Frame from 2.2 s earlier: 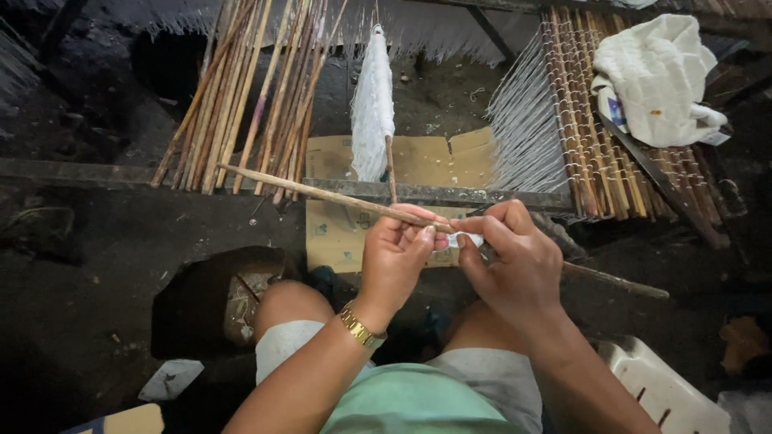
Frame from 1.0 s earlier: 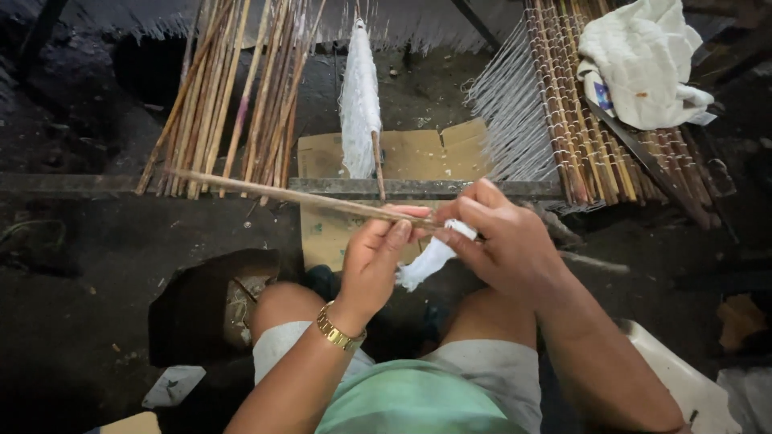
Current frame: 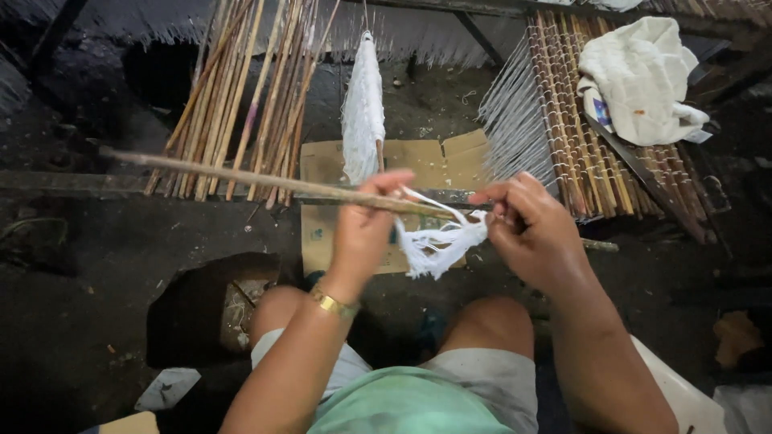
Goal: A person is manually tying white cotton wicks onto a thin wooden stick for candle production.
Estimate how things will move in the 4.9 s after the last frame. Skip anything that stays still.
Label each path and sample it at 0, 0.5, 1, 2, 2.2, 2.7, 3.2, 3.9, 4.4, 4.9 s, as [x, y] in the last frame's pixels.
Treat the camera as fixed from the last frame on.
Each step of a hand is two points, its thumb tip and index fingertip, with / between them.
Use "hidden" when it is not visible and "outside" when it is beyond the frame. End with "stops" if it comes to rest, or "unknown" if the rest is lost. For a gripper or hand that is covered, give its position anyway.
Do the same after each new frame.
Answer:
thin wooden stick: [364, 199] [366, 186] [400, 158] [379, 173] [376, 179] [382, 189] [377, 174] [376, 175] [349, 207] [353, 207]
bundle of white cotton wicks: [452, 245] [456, 230] [475, 236] [474, 237] [468, 229] [460, 247] [454, 249] [458, 239] [455, 263] [470, 264]
left hand: [401, 193]/[411, 175] [454, 215]/[445, 219] [395, 312]/[388, 308] [425, 266]/[423, 238] [472, 242]/[458, 223] [388, 202]/[395, 207] [406, 199]/[413, 208] [450, 224]/[452, 219] [452, 230]/[472, 211] [414, 240]/[416, 212]
right hand: [486, 216]/[508, 233] [470, 221]/[492, 240] [514, 202]/[513, 206] [499, 209]/[528, 239] [502, 203]/[513, 237] [478, 219]/[486, 209] [478, 215]/[489, 216] [475, 218]/[507, 238] [486, 227]/[485, 231] [481, 237]/[478, 229]

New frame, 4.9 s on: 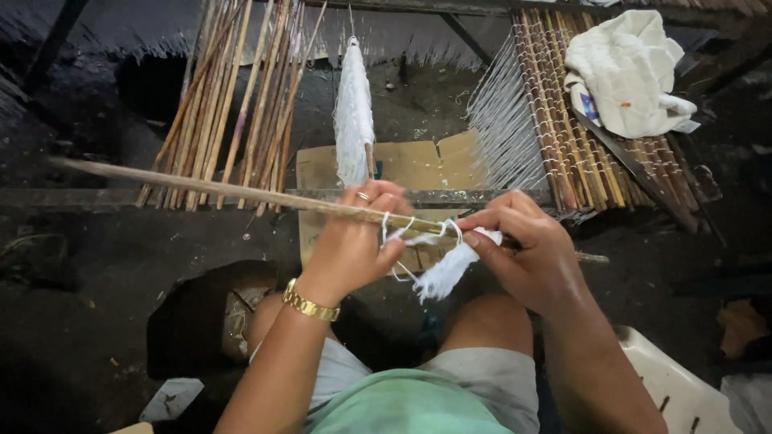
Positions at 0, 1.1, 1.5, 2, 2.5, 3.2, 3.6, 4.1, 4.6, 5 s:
thin wooden stick: [338, 210] [383, 200] [385, 185] [381, 180] [422, 167] [389, 177] [407, 178] [448, 187] [462, 178] [510, 103]
bundle of white cotton wicks: [456, 262] [455, 263] [474, 246] [468, 250] [482, 241] [457, 253] [446, 241] [499, 248] [513, 217] [594, 271]
left hand: [402, 240]/[403, 213] [443, 229]/[441, 224] [425, 216]/[417, 182] [371, 180]/[388, 169] [375, 296]/[379, 317] [385, 194]/[400, 215] [291, 169]/[302, 174] [279, 164]/[290, 170] [296, 166]/[311, 159] [312, 235]/[333, 247]
right hand: [465, 235]/[462, 227] [463, 225]/[493, 229] [475, 214]/[484, 210] [489, 215]/[490, 216] [516, 202]/[509, 189] [483, 213]/[456, 186] [485, 207]/[488, 199] [525, 214]/[523, 210] [536, 204]/[540, 197] [648, 157]/[653, 146]

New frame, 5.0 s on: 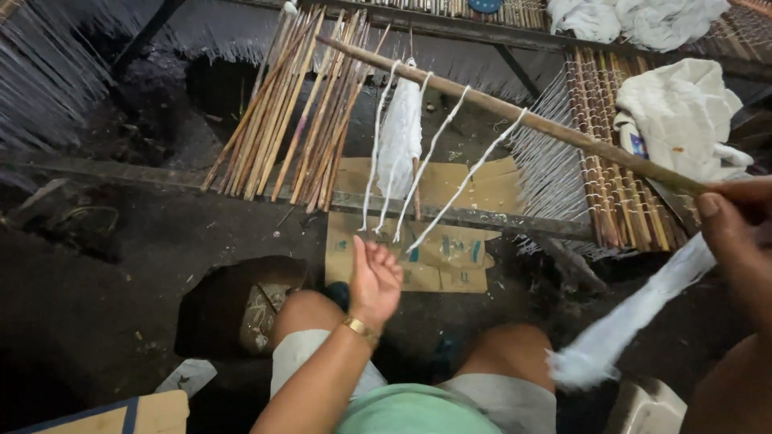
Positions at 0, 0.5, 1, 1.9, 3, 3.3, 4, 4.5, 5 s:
thin wooden stick: [567, 134] [512, 190] [480, 191] [414, 170] [403, 173] [392, 174] [384, 173] [385, 165] [393, 164]
bundle of white cotton wicks: [639, 307] [572, 264] [552, 260] [528, 246] [509, 254] [506, 262] [524, 252] [498, 252] [503, 253]
left hand: [354, 238]/[373, 251] [481, 189]/[479, 170] [425, 177]/[430, 163] [525, 252]/[513, 233] [486, 222]/[486, 237] [507, 250]/[471, 259] [516, 246]/[522, 240] [496, 231]/[491, 225] [471, 221]/[468, 191]
right hand: [708, 199]/[713, 190] [620, 229]/[624, 228] [598, 245]/[592, 225] [561, 220]/[554, 231] [532, 235]/[548, 245] [526, 237]/[532, 233] [525, 237]/[543, 239] [530, 225]/[551, 246] [529, 227]/[541, 231]

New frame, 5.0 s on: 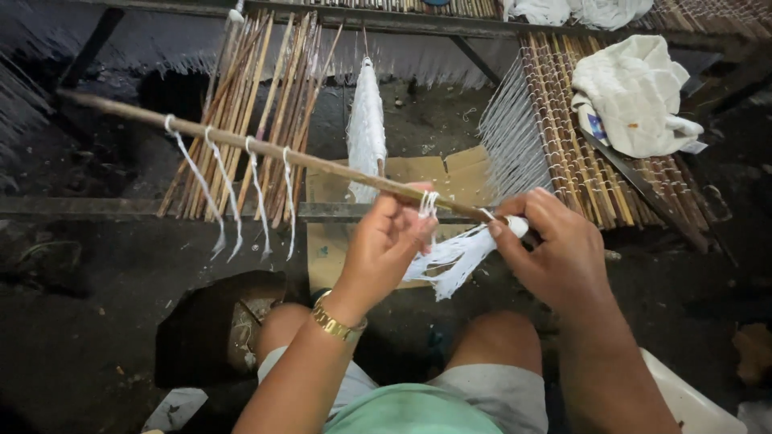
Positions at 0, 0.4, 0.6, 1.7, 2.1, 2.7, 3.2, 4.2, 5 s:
thin wooden stick: [347, 172] [349, 174] [353, 180] [380, 159] [469, 102] [368, 173] [326, 162] [308, 162] [302, 155]
bundle of white cotton wicks: [468, 251] [453, 245] [461, 250] [449, 230] [530, 212] [468, 258] [473, 251] [463, 259] [473, 249]
left hand: [431, 223]/[426, 192] [361, 188]/[375, 195] [396, 204]/[378, 194] [325, 174]/[342, 174] [328, 235]/[346, 254] [436, 194]/[453, 183] [447, 214]/[454, 221] [401, 205]/[420, 207] [467, 241]/[471, 234]
right hand: [490, 223]/[502, 225] [512, 221]/[489, 207] [511, 222]/[487, 207] [503, 202]/[507, 194] [584, 157]/[592, 147] [533, 222]/[522, 208] [505, 212]/[511, 202] [483, 220]/[510, 226] [485, 218]/[497, 223]

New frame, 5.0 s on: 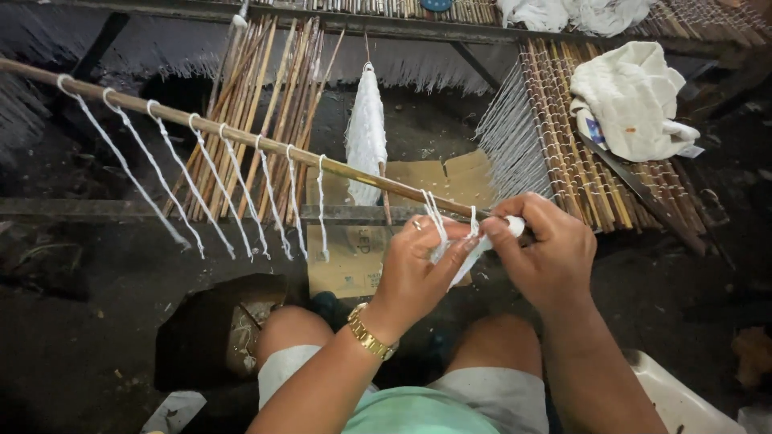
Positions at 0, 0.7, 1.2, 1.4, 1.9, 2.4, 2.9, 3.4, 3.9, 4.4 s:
thin wooden stick: [308, 158] [304, 166] [305, 157] [297, 152] [298, 151] [381, 130] [341, 154] [304, 160] [296, 161] [288, 155]
bundle of white cotton wicks: [475, 251] [469, 248] [475, 260] [465, 255] [453, 240] [496, 246] [517, 217] [487, 256] [473, 242] [467, 252]
left hand: [470, 242]/[473, 236] [385, 203]/[400, 217] [381, 197]/[404, 208] [416, 207]/[438, 229] [323, 189]/[343, 190] [354, 248]/[367, 268] [482, 210]/[489, 185] [417, 205]/[417, 173] [455, 225]/[459, 225] [435, 214]/[449, 218]
right hand: [487, 220]/[499, 225] [500, 215]/[483, 204] [504, 217]/[484, 202] [490, 218]/[471, 202] [488, 212]/[487, 202] [533, 173]/[533, 168] [515, 212]/[515, 205] [525, 221]/[514, 211] [500, 219]/[491, 206] [496, 217]/[501, 209]

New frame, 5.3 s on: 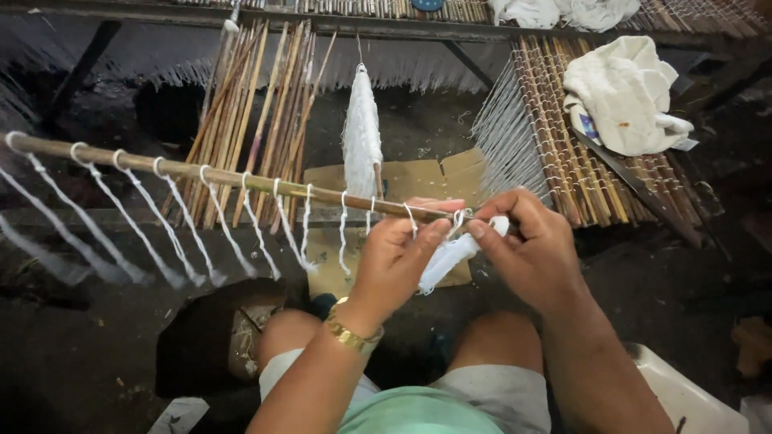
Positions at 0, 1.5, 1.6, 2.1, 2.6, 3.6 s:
thin wooden stick: [271, 186] [273, 160] [271, 157] [257, 176] [224, 212] [226, 185]
bundle of white cotton wicks: [454, 251] [455, 251] [459, 251] [432, 256] [429, 244] [428, 253]
left hand: [453, 223]/[461, 215] [451, 228]/[439, 238] [460, 238]/[456, 230] [419, 217]/[432, 203] [313, 219]/[327, 207] [409, 227]/[417, 237]
right hand: [476, 223]/[480, 216] [489, 208]/[480, 212] [498, 202]/[482, 208] [459, 226]/[443, 212] [466, 210]/[455, 207] [427, 226]/[413, 190]

